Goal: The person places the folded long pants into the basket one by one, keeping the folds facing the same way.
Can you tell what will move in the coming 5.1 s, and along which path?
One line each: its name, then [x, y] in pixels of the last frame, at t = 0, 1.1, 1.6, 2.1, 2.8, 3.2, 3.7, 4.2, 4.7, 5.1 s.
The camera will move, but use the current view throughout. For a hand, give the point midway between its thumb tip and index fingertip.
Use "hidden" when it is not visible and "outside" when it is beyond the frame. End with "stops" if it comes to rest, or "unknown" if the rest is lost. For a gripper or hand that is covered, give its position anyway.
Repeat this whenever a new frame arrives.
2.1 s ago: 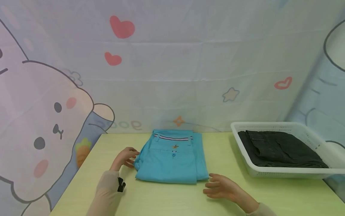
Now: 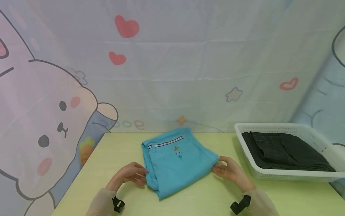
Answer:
folded turquoise pants: [178, 161] [179, 164] [179, 164] [179, 164] [179, 164] [179, 164] [179, 164] [181, 164] [185, 164] [185, 165]
left hand: [148, 168] [169, 185] [169, 180] [158, 159] [144, 148] [143, 147] [144, 149] [147, 153] [151, 160] [153, 162]
right hand: [215, 155] [212, 141] [215, 145] [213, 153] [211, 167] [208, 173] [207, 173] [212, 166] [216, 161] [216, 162]

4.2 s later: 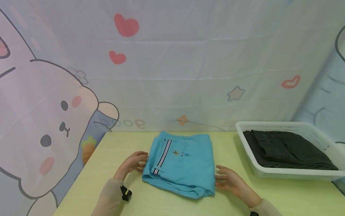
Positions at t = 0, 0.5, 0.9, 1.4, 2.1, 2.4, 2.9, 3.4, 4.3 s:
folded turquoise pants: [182, 163] [186, 163] [186, 163] [187, 164] [187, 164] [187, 164] [188, 165] [192, 165] [202, 156]
left hand: [148, 152] [152, 159] [154, 161] [156, 161] [156, 157] [156, 156] [157, 155] [160, 154] [167, 147]
right hand: [213, 165] [217, 160] [217, 161] [212, 162] [212, 159] [211, 159] [213, 158] [218, 156] [231, 148]

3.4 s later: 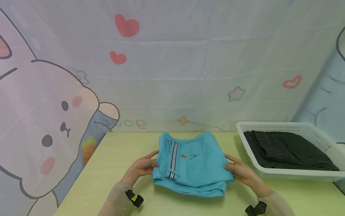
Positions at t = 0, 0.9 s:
folded turquoise pants: [192, 165] [202, 157]
left hand: [160, 155] [167, 148]
right hand: [218, 157] [232, 149]

